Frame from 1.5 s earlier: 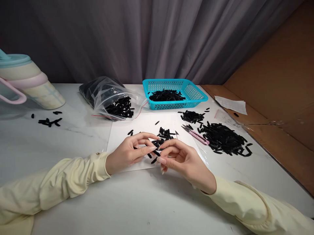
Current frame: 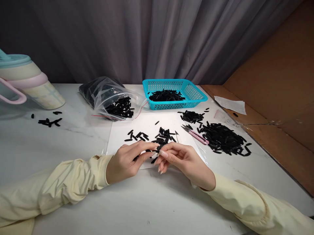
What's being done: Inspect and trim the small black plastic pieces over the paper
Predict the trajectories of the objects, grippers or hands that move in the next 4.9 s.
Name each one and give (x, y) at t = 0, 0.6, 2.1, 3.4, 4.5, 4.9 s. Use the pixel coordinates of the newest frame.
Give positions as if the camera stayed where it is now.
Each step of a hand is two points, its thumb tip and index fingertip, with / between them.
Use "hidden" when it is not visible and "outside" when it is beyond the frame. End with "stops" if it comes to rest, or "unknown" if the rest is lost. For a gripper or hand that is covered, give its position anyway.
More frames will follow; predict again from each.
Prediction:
handful of small black plastic pieces: (162, 138) (162, 138) (162, 138) (162, 138) (169, 150) (167, 144)
left hand: (150, 153)/(158, 148) (142, 125)/(157, 135) (133, 142)/(141, 127) (155, 146)/(155, 121) (169, 164)/(178, 141) (179, 152)/(181, 137)
right hand: (163, 151)/(161, 157) (172, 124)/(168, 124) (173, 132)/(164, 127) (247, 165)/(237, 156) (252, 167)/(242, 157) (250, 167)/(240, 157)

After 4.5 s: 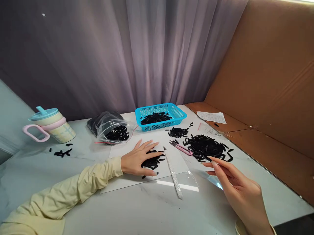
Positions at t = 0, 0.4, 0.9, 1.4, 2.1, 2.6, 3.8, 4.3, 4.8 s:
handful of small black plastic pieces: (152, 161) (152, 157) (147, 155) (150, 155) (141, 147) (135, 149) (132, 152) (132, 161) (132, 163)
left hand: (156, 175)/(164, 154) (165, 164)/(168, 151) (163, 160)/(160, 157) (159, 169)/(161, 152) (151, 142)/(149, 146) (144, 136)/(143, 138) (143, 146)/(137, 155) (142, 154)/(136, 165) (141, 156)/(139, 167)

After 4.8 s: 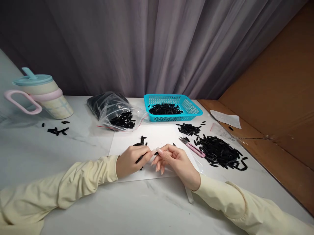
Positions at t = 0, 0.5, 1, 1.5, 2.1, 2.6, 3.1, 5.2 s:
right hand: (159, 149)/(160, 157) (152, 160)/(155, 154) (153, 158)/(155, 155) (158, 155)/(160, 158) (157, 157)/(156, 158) (159, 158)/(156, 158) (159, 158)/(155, 158) (149, 151)/(140, 158)

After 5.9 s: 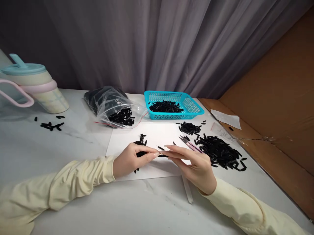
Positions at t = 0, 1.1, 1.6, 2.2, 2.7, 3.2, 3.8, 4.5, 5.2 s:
handful of small black plastic pieces: (141, 153) (144, 160) (144, 160) (144, 163) (143, 160) (142, 159) (141, 156) (140, 159) (141, 159)
small black plastic piece: (163, 156) (165, 160) (171, 159) (165, 163) (165, 161) (164, 160) (162, 155) stops
left hand: (157, 154)/(162, 157) (157, 160)/(163, 156) (156, 160)/(161, 160) (160, 164)/(164, 168) (159, 161)/(164, 162) (159, 160)/(162, 162) (158, 154)/(160, 154) (156, 158)/(161, 155) (157, 158)/(161, 154)
right hand: (172, 155)/(166, 147) (168, 155)/(164, 157) (168, 161)/(169, 161) (169, 164)/(166, 165) (169, 163)/(167, 162) (169, 165)/(167, 162) (168, 158)/(162, 156) (168, 159)/(163, 158) (168, 160)/(163, 160)

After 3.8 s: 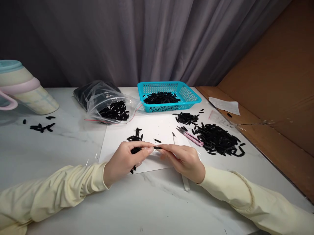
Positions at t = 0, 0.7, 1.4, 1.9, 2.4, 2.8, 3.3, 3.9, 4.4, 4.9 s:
white craft knife: (184, 180) (184, 180) (184, 180) (184, 180) (184, 180) (184, 180) (179, 162) (204, 139) (204, 132) (192, 137)
handful of small black plastic pieces: (136, 151) (135, 154) (137, 153) (137, 154) (139, 152) (140, 154) (140, 153) (140, 151) (139, 154) (140, 158)
small black plastic piece: (158, 148) (157, 149) (157, 150) (157, 150) (158, 150) (158, 153) (157, 152) (157, 151) (157, 151) (157, 155)
left hand: (153, 147)/(157, 146) (151, 152)/(157, 148) (152, 151)/(157, 146) (153, 154)/(157, 149) (156, 151)/(160, 151) (155, 153)/(156, 157) (155, 153)/(156, 155) (156, 152)/(156, 155) (154, 153)/(155, 157) (154, 157)/(154, 162)
right hand: (164, 151)/(158, 149) (164, 151)/(159, 150) (164, 153)/(159, 152) (162, 153)/(158, 153) (168, 152)/(159, 150) (181, 146)/(172, 144) (180, 144)/(183, 148) (177, 149)/(176, 152) (172, 151)/(171, 150) (165, 155)/(176, 153)

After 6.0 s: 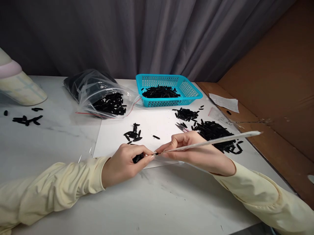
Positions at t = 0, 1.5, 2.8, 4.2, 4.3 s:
white craft knife: (209, 142) (208, 139) (200, 133) (179, 174) (179, 174)
handful of small black plastic pieces: (138, 158) (137, 154) (140, 158) (133, 149) (133, 149)
left hand: (152, 156)/(153, 160) (153, 154)/(155, 156) (154, 153)/(160, 153) (153, 137)/(147, 140) (149, 140)/(145, 141)
right hand: (164, 156)/(174, 156) (166, 151)/(181, 154) (170, 152)/(175, 152) (138, 149)/(142, 149) (142, 144)/(140, 149)

